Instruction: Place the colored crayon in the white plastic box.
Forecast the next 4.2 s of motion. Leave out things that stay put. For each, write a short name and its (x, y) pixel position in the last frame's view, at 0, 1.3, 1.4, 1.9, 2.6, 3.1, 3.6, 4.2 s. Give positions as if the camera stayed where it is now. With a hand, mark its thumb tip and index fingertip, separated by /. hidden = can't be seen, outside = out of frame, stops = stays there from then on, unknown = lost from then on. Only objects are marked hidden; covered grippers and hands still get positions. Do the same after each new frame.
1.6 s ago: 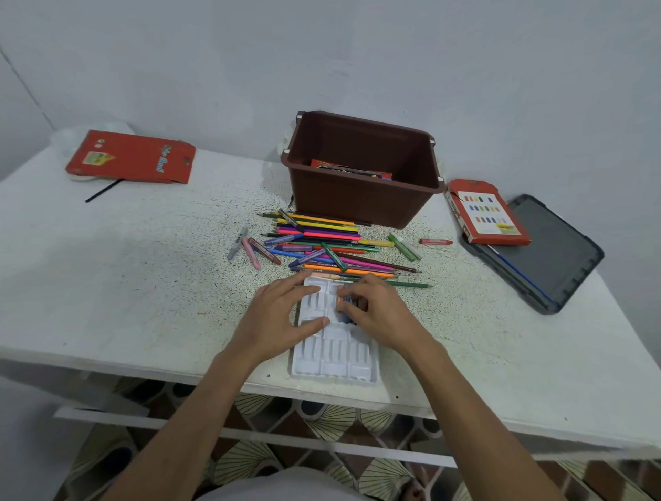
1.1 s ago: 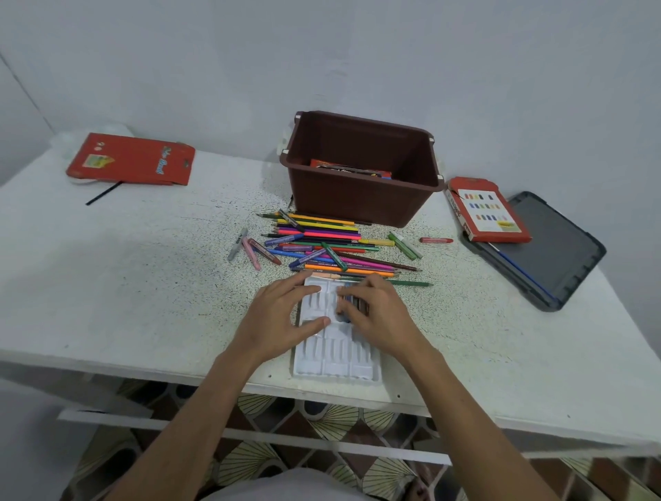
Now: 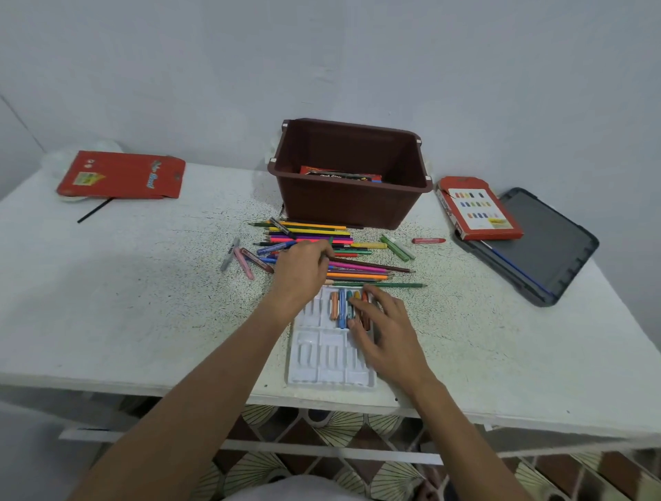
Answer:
dark green crayon: (323, 255) (327, 308) stops
light green crayon: (395, 248) (395, 248) (395, 248) (395, 248) (386, 241) (386, 241) (322, 295) (315, 305)
left hand: (326, 255)/(331, 254) (327, 315)/(327, 297) (325, 315)/(326, 300) (302, 305)/(303, 287) stops
right hand: (352, 318)/(351, 298) (352, 319)/(352, 298) (352, 319)/(352, 298) (356, 312)/(354, 293) (400, 256)/(396, 249) (392, 248)/(391, 226) (324, 295)/(323, 273) (319, 302)/(317, 301)

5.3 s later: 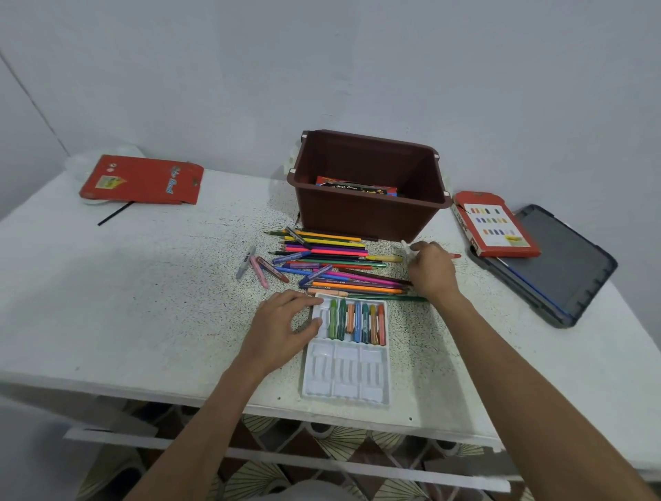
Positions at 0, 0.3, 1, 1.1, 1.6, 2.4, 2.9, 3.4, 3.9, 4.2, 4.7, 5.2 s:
white crayon: (407, 250) (369, 268) (325, 310) (325, 310) (320, 323) (336, 320) stops
purple crayon: (315, 276) (315, 276) (315, 276) (315, 276) (315, 276) (315, 276) (318, 275) (316, 297) (321, 317) (321, 319) (328, 314) (328, 314)
left hand: (320, 317)/(321, 298) (319, 318)/(321, 299) (311, 311)/(320, 298) (310, 310)/(320, 299) (310, 312)/(319, 300) (301, 299)/(307, 285) (311, 278)/(304, 273) (317, 283)/(310, 272) (321, 309)/(315, 288) (322, 306)/(305, 290) (316, 294)/(309, 287) (308, 286)/(309, 279)
right hand: (417, 262)/(415, 248) (371, 267)/(373, 237) (326, 306)/(324, 283) (325, 306)/(324, 285) (324, 310)/(319, 302) (342, 319)/(338, 308) (350, 332)/(350, 310) (350, 332)/(351, 309) (350, 332)/(351, 310) (351, 332)/(351, 310) (360, 336)/(352, 308) (363, 344)/(350, 310)

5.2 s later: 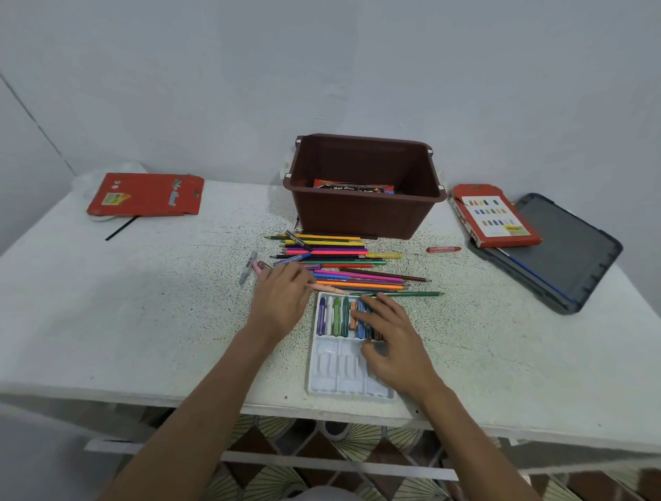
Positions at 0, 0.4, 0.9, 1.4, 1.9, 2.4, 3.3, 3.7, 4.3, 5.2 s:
white plastic crayon tray: (351, 346) (353, 333) stops
peach crayon: (327, 288) (311, 276) (310, 306) (318, 349) stops
violet crayon: (304, 266) (304, 266) (304, 266) (304, 266) (304, 266) (304, 266) (307, 264) (315, 274) (327, 346) (327, 349)
left hand: (310, 286)/(310, 280) (307, 290)/(301, 282) (317, 324)/(322, 282) (323, 336)/(330, 308) (326, 344)/(319, 298) (306, 301)/(308, 286) (302, 260)/(303, 255) (321, 282)/(319, 265) (329, 349)/(336, 324) (326, 336)/(313, 307)
right hand: (366, 340)/(352, 308) (365, 327)/(360, 301) stops

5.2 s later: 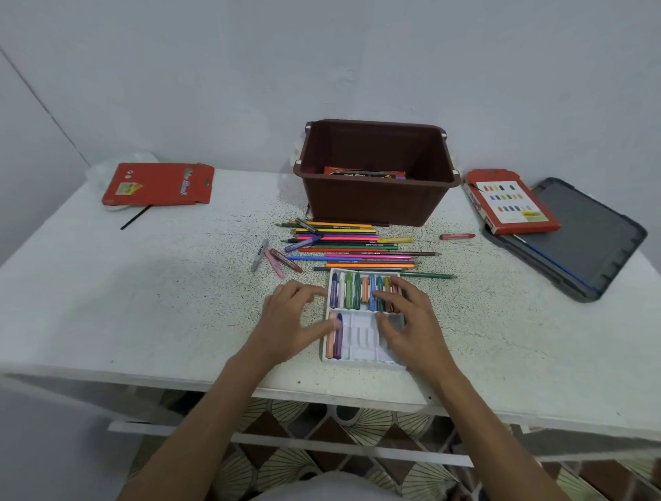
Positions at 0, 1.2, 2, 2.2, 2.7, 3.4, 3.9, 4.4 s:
pink crayon: (274, 263) (329, 290) (349, 336) stops
brown crayon: (286, 260) (286, 260) (286, 260) (286, 260) (287, 269) (331, 296) (363, 338) (361, 340)
left hand: (338, 322)/(324, 295) (329, 290)/(333, 268) (353, 329)/(338, 291) (352, 330)/(331, 286) (274, 276)/(285, 260) (327, 289)/(330, 268) (362, 329)/(360, 307) (355, 329)/(345, 281)

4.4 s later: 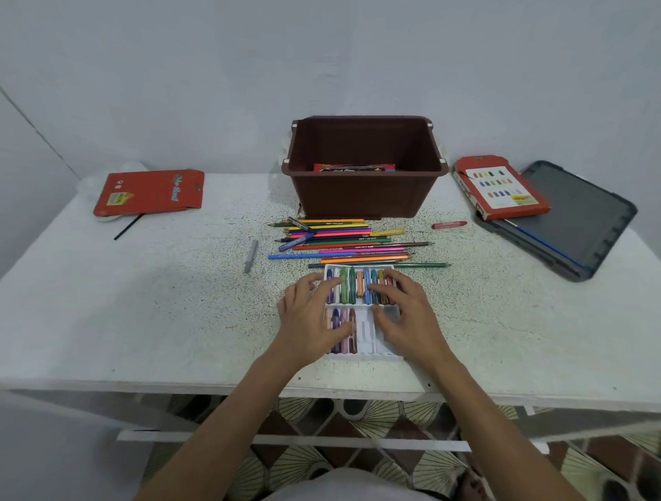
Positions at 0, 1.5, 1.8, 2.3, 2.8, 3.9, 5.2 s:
gray crayon: (251, 256) (313, 267) (339, 295) (358, 323) (363, 330) (356, 328) (356, 328)
blue crayon: (295, 243) (295, 243) (295, 243) (295, 243) (295, 243) (296, 241) (365, 331)
left hand: (352, 322)/(339, 276) (316, 270)/(311, 260) (339, 295)/(334, 279) (363, 324)/(370, 299) (365, 320)/(362, 299) (292, 239)/(288, 221) (369, 333)/(368, 302)
right hand: (373, 306)/(369, 282) (373, 306)/(369, 282) (374, 305)/(370, 281) (374, 306)/(370, 282) (373, 305)/(370, 282) (373, 306)/(369, 282) (383, 298)/(379, 279)

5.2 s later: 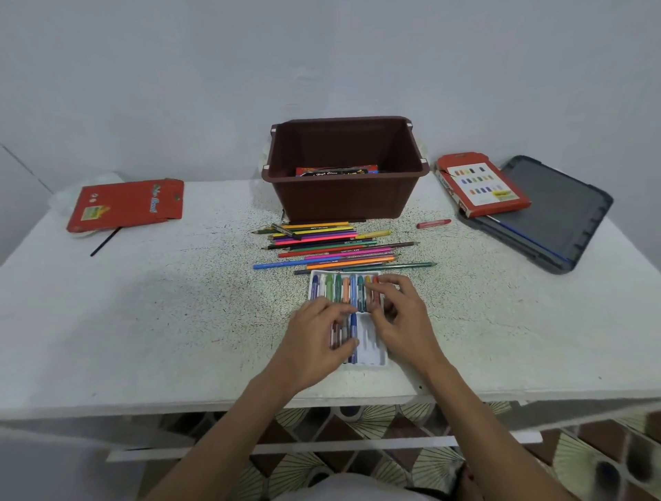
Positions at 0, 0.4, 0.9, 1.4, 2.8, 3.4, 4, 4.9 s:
red crayon: (434, 223) (434, 223) (434, 223) (432, 224) (362, 321) (359, 324) (361, 334) (361, 334)
left hand: (359, 338)/(356, 307) (355, 332)/(344, 286) (354, 346)/(347, 294) (357, 363)/(349, 300) (356, 356)/(348, 300) stops
right hand: (371, 302)/(366, 283) (373, 302)/(365, 284) (375, 303)/(365, 284) (432, 238)/(424, 227) (361, 334)/(362, 331) (361, 334)/(355, 327) (370, 328)/(356, 307) (383, 231)/(375, 220)

